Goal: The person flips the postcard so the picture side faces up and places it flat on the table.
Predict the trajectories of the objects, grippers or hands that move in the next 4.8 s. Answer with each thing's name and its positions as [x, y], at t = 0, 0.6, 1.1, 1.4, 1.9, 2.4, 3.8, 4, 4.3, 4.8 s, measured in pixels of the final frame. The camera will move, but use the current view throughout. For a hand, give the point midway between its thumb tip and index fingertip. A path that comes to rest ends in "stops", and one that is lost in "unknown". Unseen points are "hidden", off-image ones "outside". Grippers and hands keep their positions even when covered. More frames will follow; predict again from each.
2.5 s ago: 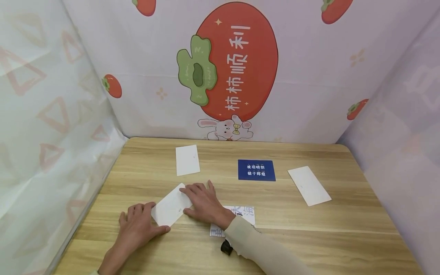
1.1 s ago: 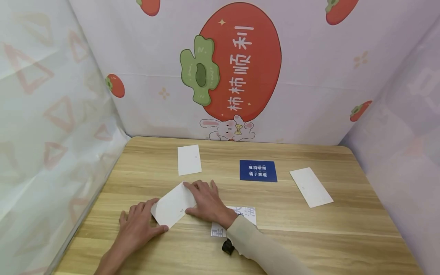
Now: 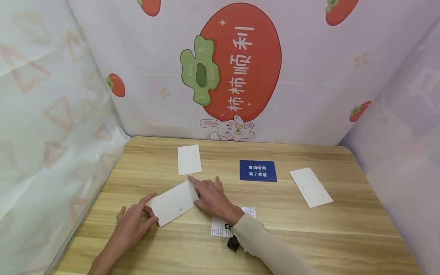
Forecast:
left hand: [155, 208] [153, 208] [152, 211] [153, 214] [154, 217] [156, 219] [157, 222] [158, 218] stops
right hand: [191, 189] [192, 187] [193, 189] [193, 189] [194, 192] [196, 193] [194, 207] stops

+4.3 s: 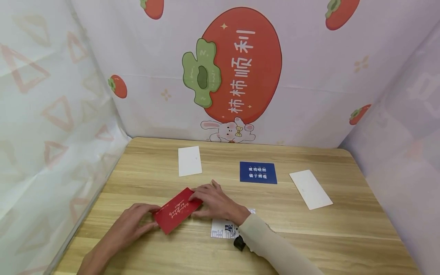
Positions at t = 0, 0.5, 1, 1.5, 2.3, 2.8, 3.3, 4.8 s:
left hand: [158, 219] [160, 217] [161, 217] [161, 217] [163, 208] [168, 195] [171, 181] [179, 157]
right hand: [191, 209] [191, 207] [190, 206] [190, 206] [194, 196] [197, 189] [199, 182] [199, 168]

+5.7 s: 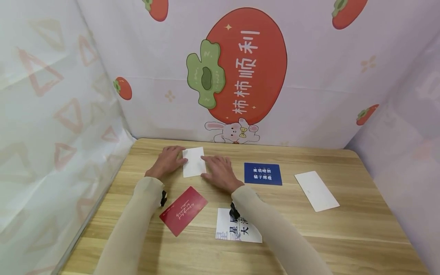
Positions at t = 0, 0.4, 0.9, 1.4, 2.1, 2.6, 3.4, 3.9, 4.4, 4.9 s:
left hand: [185, 154] [185, 153] [185, 153] [186, 152] [179, 152] [180, 153] [176, 154] [175, 156] [176, 159] [178, 159]
right hand: [201, 166] [201, 167] [201, 168] [202, 167] [201, 168] [203, 170] [201, 170] [202, 171] [206, 172] [211, 169]

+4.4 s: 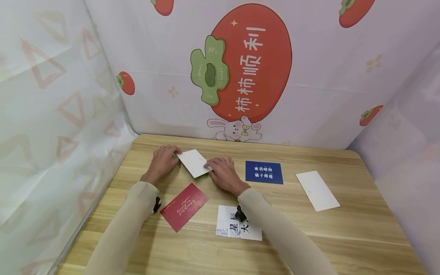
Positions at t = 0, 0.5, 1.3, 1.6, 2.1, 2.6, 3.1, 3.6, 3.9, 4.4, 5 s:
green postcard with white back: [195, 163] [198, 160] [201, 159] [202, 160] [204, 161] [205, 161] [207, 161] [208, 161] [207, 162] [208, 164] [207, 166]
left hand: [178, 156] [180, 155] [182, 154] [183, 153] [185, 154] [188, 154] [190, 154] [191, 154] [190, 156] stops
right hand: [207, 170] [213, 166] [217, 166] [219, 165] [221, 166] [223, 159] [222, 160] [221, 161] [221, 162] [221, 163] [221, 167]

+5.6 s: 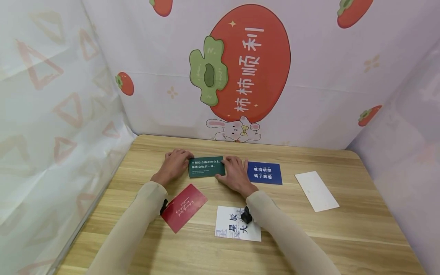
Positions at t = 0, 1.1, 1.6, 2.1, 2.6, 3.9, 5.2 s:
left hand: [190, 160] [215, 164] [228, 168] [239, 169] [249, 171] [274, 176] [291, 180]
right hand: [219, 168] [231, 173] [242, 177] [254, 179] [266, 182] [300, 189] [325, 199]

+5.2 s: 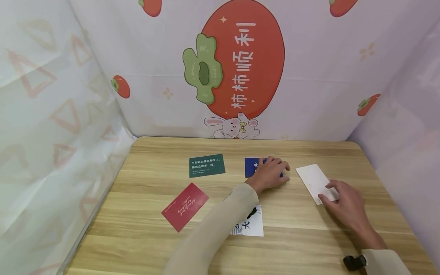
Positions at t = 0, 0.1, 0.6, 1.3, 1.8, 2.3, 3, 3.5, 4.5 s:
left hand: [291, 175] [293, 175] [299, 177] [303, 179] [305, 177] [301, 173] stops
right hand: [326, 193] [327, 193] [333, 196] [331, 193] [331, 193] [330, 193] [329, 195] [331, 195] [337, 193]

